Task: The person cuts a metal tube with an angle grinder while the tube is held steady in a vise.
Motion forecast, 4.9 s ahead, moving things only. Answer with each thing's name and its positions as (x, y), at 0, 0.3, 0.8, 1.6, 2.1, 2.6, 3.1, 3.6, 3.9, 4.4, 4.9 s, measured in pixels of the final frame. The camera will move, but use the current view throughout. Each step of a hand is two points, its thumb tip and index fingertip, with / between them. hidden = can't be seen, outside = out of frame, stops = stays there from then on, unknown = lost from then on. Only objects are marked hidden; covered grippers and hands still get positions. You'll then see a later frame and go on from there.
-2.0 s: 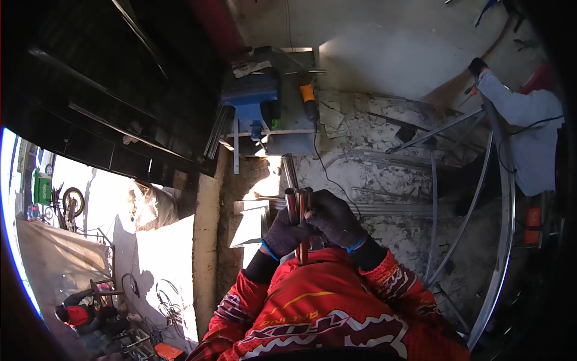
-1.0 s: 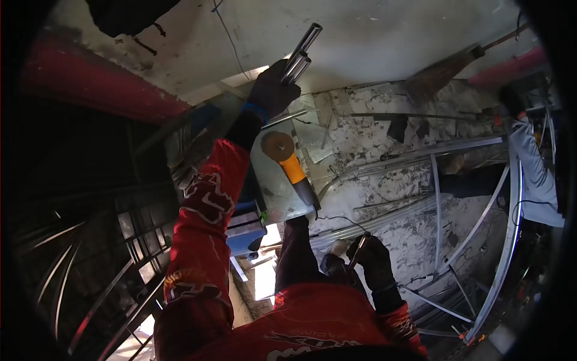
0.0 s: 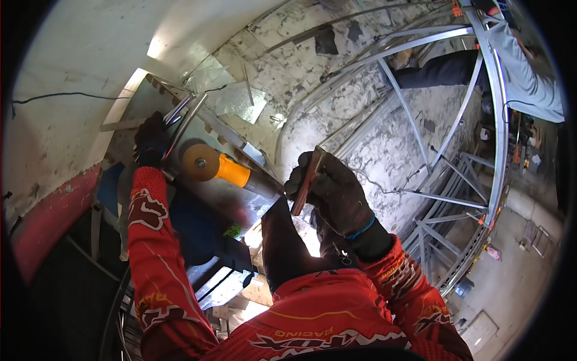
orange angle grinder: (234, 172) (234, 172) (234, 172) (234, 172) (234, 172) (234, 172) (234, 172) (229, 173) (229, 164) (347, 154) (352, 159)
short steel tube: (307, 182) (301, 185) (313, 210) (373, 219) (388, 220) (373, 220) (289, 224) (251, 226) (249, 216) (245, 171) (242, 168)
bundle of steel tubes: (176, 111) (175, 112) (165, 130) stops
left hand: (164, 123)/(161, 120) (162, 126)/(155, 124) (156, 114)/(141, 103) (364, 237)/(360, 226) (379, 244)/(364, 237) (376, 231)/(364, 206) (296, 234)/(290, 228) (259, 236)/(253, 236) (258, 225)/(251, 227) (246, 178)/(241, 174) (246, 176)/(236, 170)
right hand: (317, 175)/(302, 162) (311, 179)/(296, 161) (315, 214)/(319, 197) (384, 227)/(372, 217) (405, 208)/(384, 186) (382, 219)/(371, 188) (333, 201)/(322, 180) (246, 202)/(247, 174) (236, 187)/(236, 161) (346, 175)/(345, 159) (353, 178)/(350, 162)

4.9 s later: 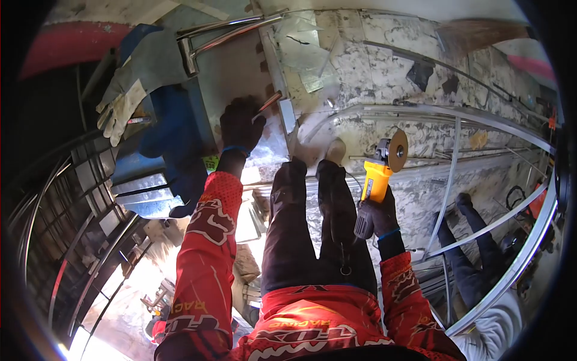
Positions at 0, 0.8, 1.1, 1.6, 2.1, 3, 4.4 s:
orange angle grinder: (376, 182) (369, 172) (360, 171) (360, 171) (357, 168) (357, 170) (371, 158)
short steel tube: (264, 106) (256, 101) (259, 103) (263, 111) (266, 123) (264, 115) (234, 103)
left hand: (261, 116)/(257, 104) (255, 105)/(251, 96) (257, 107)/(255, 96) (271, 118)/(268, 101) (276, 128)/(271, 115) (270, 123)/(266, 110) (371, 209)/(365, 178)
right hand: (363, 201)/(372, 183) (359, 192)/(365, 174) (348, 193)/(357, 173) (348, 192)/(356, 172) (344, 191)/(353, 170) (344, 193)/(354, 173) (369, 161)/(377, 134)

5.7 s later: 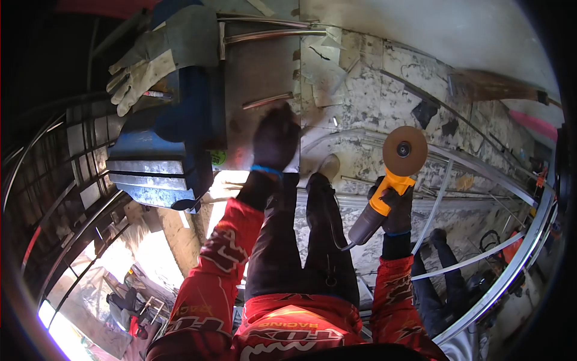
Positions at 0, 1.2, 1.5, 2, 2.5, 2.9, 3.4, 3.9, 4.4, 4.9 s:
orange angle grinder: (388, 194) (362, 169) (362, 166) (356, 166) (351, 161) (351, 162) (351, 162) (351, 162) (351, 162) (358, 172)
short steel tube: (268, 101) (306, 107) (306, 105) (306, 107) (306, 109) (308, 109) (309, 110) (309, 111) (310, 111) (307, 116)
left hand: (293, 122)/(291, 114) (305, 108)/(308, 100) (304, 107)/(306, 96) (302, 108)/(306, 100) (303, 111)/(306, 96) (302, 112)/(306, 96) (303, 112)/(307, 96) (303, 112)/(307, 96) (303, 111)/(306, 95) (301, 114)/(305, 102)
right hand: (382, 192)/(389, 174) (351, 171)/(370, 137) (350, 167)/(370, 135) (344, 169)/(364, 135) (341, 165)/(359, 130) unknown

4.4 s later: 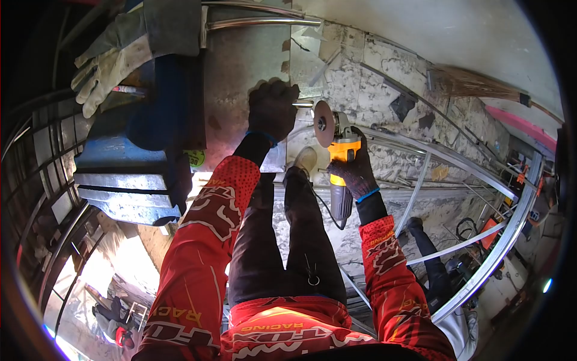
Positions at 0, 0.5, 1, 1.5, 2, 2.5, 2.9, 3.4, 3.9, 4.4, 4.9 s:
orange angle grinder: (343, 161) (349, 171) (362, 206) (376, 205) (376, 199) (363, 199) (359, 198) (361, 200) (361, 189) (371, 198) (412, 204)
short steel tube: (294, 105) (288, 111) (313, 88) (339, 67) (362, 49) stops
left hand: (292, 107)/(297, 90) (290, 110)/(295, 98) (327, 108)/(320, 98) (295, 28)/(294, 21) (261, 16)/(261, 10) (257, 18)/(257, 12) (272, 11)/outside (276, 10)/outside (345, 233)/(345, 222) (316, 203)/(319, 201) (360, 135)/(358, 133)
right hand: (330, 164)/(349, 129) (342, 171)/(350, 149) (358, 206)/(362, 191) (374, 206)/(378, 192) (372, 199)/(376, 185) (361, 199)/(366, 184) (356, 199)/(361, 184) (356, 199)/(361, 183) (362, 189)/(365, 174) (368, 199)/(370, 186) (412, 204)/(412, 192)

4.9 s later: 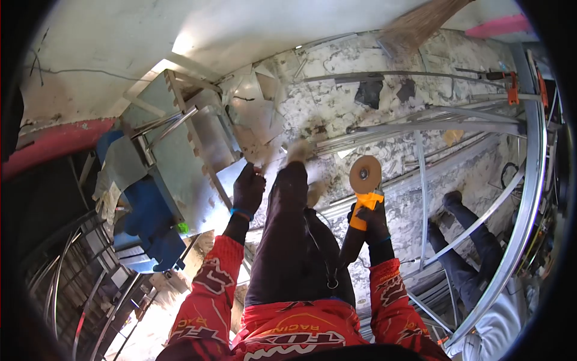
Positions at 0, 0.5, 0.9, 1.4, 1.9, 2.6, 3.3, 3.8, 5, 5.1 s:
orange angle grinder: (362, 210) (358, 146) (349, 137) (356, 142) (346, 204) (297, 236) (278, 240) (275, 221) (247, 208) (247, 208)
short steel tube: (300, 68) (300, 68) (300, 68) (297, 86) (212, 161) (207, 185) (215, 195) (207, 193) (203, 187) (203, 187)
left hand: (259, 176)/(260, 174) (295, 90)/(293, 86) (303, 79)/(302, 74) (293, 94)/(291, 89) (213, 171)/(206, 153) (210, 190)/(204, 180) (222, 198)/(217, 188) (208, 192)/(204, 183) (205, 186)/(200, 180) (205, 186)/(201, 181)
right hand: (358, 211)/(361, 196) (355, 146)/(355, 142) (345, 135)/(348, 134) (352, 141)/(352, 138) (341, 208)/(344, 188) (290, 240)/(296, 220) (271, 244)/(277, 225) (266, 227)/(275, 197) (239, 215)/(244, 181) (239, 215)/(245, 181)

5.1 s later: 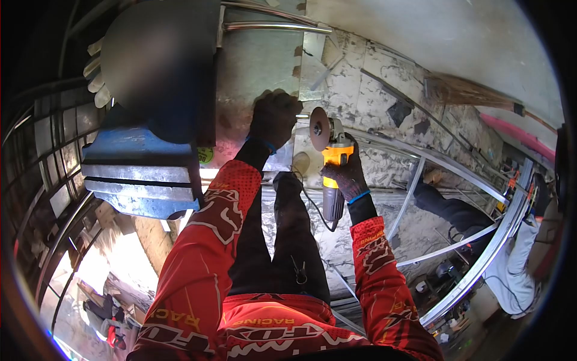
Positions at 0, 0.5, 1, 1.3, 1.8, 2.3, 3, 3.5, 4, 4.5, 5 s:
orange angle grinder: (334, 164) (335, 164) (337, 163) (337, 163) (336, 162) (336, 163) (336, 163) (336, 163) (338, 161) (364, 160) (349, 154)
right hand: (323, 168)/(341, 135) (322, 168)/(341, 134) (325, 169)/(344, 134) (325, 168)/(343, 133) (324, 168)/(343, 133) (324, 168)/(342, 132) (326, 169)/(343, 134) (325, 168)/(343, 133) (327, 166)/(345, 132) (353, 166)/(369, 127) (339, 163)/(347, 124)

